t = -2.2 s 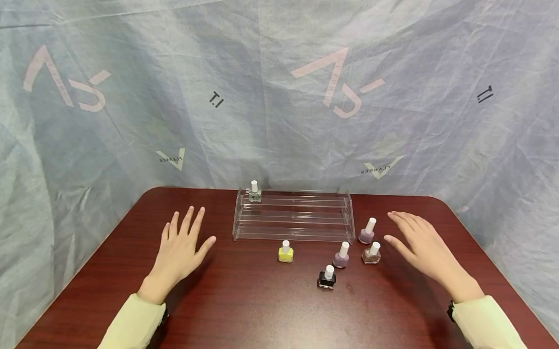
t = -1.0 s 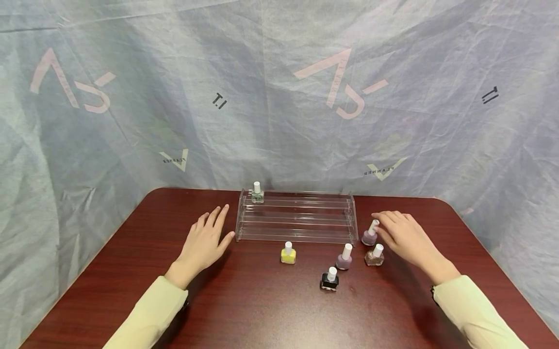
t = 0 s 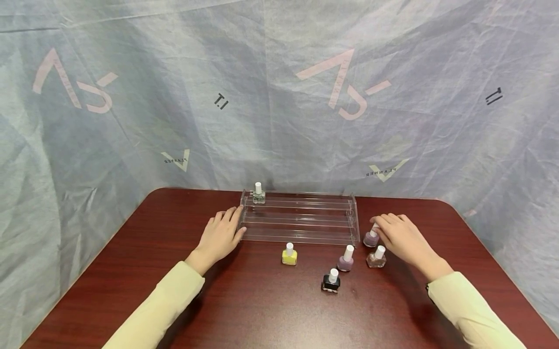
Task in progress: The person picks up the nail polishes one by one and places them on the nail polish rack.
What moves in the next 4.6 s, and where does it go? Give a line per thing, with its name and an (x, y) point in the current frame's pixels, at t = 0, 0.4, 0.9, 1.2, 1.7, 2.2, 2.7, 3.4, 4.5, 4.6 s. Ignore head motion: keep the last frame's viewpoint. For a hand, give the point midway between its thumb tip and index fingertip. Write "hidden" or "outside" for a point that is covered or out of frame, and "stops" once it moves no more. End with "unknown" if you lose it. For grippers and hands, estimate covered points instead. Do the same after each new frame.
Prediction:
purple nail polish bottle: (371, 237) (372, 236) (371, 236) (372, 234) (371, 226) (366, 216) (353, 209) (336, 203) (321, 192) (321, 192)
right hand: (375, 226) (375, 227) (375, 228) (376, 226) (376, 216) (372, 205) (359, 199) (340, 192) (324, 181) (323, 182)

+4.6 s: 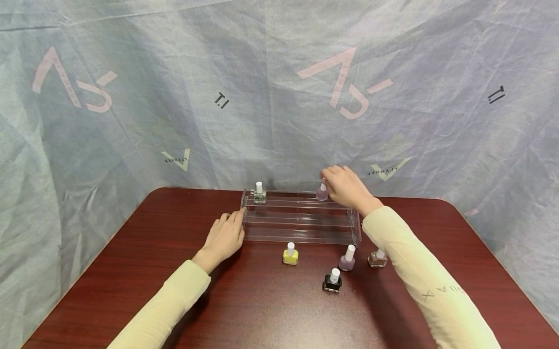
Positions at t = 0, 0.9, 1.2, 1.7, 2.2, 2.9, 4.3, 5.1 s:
right hand: (325, 181) (322, 186) (322, 185) (321, 185) (321, 184) (326, 183) (337, 219) (344, 243)

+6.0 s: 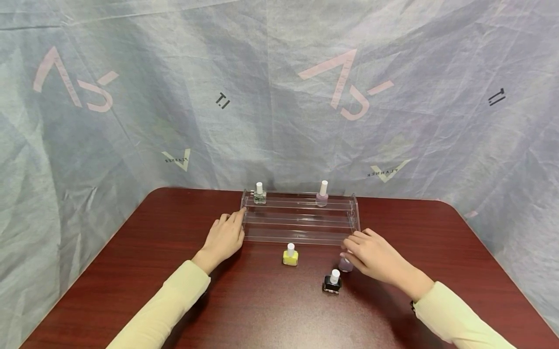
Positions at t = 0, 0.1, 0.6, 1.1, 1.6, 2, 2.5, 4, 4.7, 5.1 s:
purple nail polish bottle: (346, 262) (346, 262) (346, 262) (345, 260) (343, 254) (340, 246) (334, 239) (298, 222) (287, 209) (281, 206)
right hand: (346, 255) (346, 256) (345, 256) (345, 254) (344, 247) (341, 240) (333, 233) (296, 214) (284, 200) (278, 197)

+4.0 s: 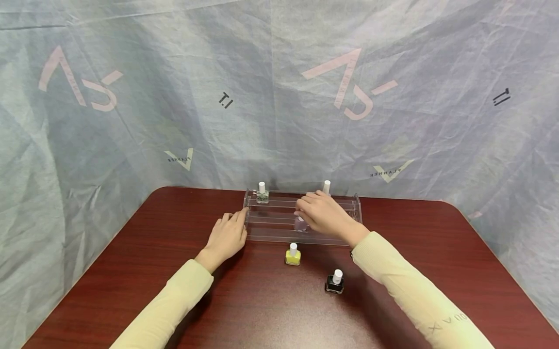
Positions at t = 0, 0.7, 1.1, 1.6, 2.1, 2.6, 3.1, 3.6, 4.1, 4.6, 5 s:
purple nail polish bottle: (301, 222) (290, 209) (284, 206) (275, 204) (267, 206) (265, 209) stops
right hand: (298, 214) (287, 200) (280, 197) (271, 195) (264, 198) (260, 201) (259, 201) (256, 201) (255, 200) stops

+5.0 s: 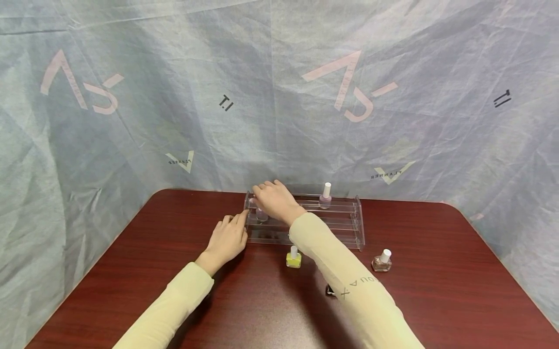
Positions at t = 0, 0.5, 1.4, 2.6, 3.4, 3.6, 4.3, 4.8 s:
yellow nail polish bottle: (293, 258) (293, 258) (293, 258) (293, 258) (294, 261) (295, 260) (299, 253) (305, 246)
right hand: (254, 198) (261, 191) (280, 221) (291, 255) (294, 255) (295, 254) (298, 246) (304, 239)

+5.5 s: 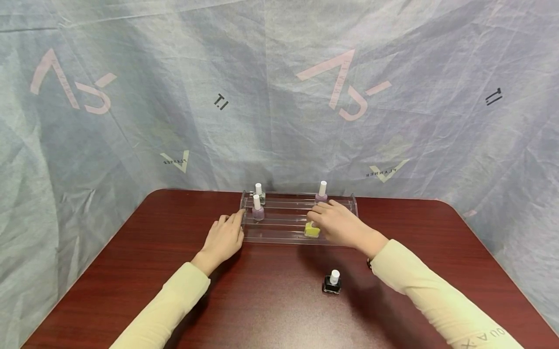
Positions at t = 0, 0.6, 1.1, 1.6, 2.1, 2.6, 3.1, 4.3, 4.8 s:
yellow nail polish bottle: (312, 230) (318, 219) (320, 213) stops
right hand: (314, 224) (319, 214) (321, 209) (321, 208) (320, 207) (320, 208) (319, 206) (324, 204) (329, 216)

